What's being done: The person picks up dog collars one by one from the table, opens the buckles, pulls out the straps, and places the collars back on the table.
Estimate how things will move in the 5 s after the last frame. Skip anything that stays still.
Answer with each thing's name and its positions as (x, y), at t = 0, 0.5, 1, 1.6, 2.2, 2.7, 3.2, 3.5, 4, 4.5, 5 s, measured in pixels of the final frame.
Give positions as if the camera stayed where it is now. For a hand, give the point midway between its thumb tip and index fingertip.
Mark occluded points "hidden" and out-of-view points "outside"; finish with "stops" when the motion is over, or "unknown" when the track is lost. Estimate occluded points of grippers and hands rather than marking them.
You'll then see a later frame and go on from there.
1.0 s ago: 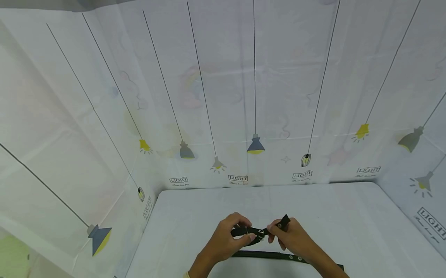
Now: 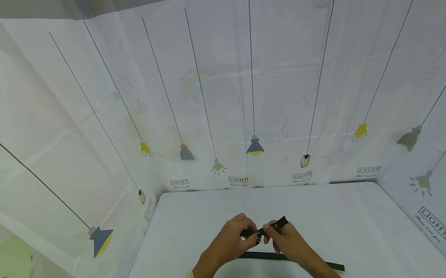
right hand: (267, 229) (265, 229) (263, 232) (264, 231) (263, 233) (261, 232) (262, 229) (264, 225) (265, 224) (263, 224) (258, 234)

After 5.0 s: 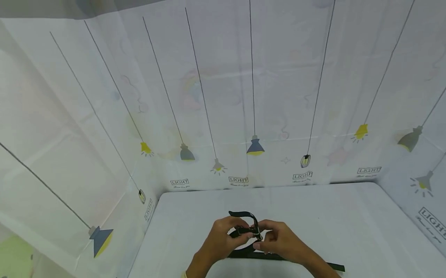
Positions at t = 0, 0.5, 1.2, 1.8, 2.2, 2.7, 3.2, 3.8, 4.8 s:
left hand: (255, 229) (253, 224) (249, 220) (246, 217) (242, 215) (244, 215) (246, 217) (245, 215) (240, 213)
right hand: (258, 234) (260, 232) (263, 232) (260, 227) (261, 229) (266, 227) (264, 223) (270, 224) (270, 219)

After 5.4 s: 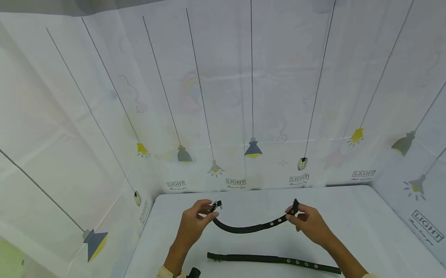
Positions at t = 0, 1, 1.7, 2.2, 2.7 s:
black dog collar with metal buckle: (249, 229) (259, 232) (263, 231) stops
left hand: (222, 207) (220, 220) (225, 225) (223, 222) (222, 221)
right hand: (289, 213) (311, 224) (318, 225) (320, 223) (319, 220)

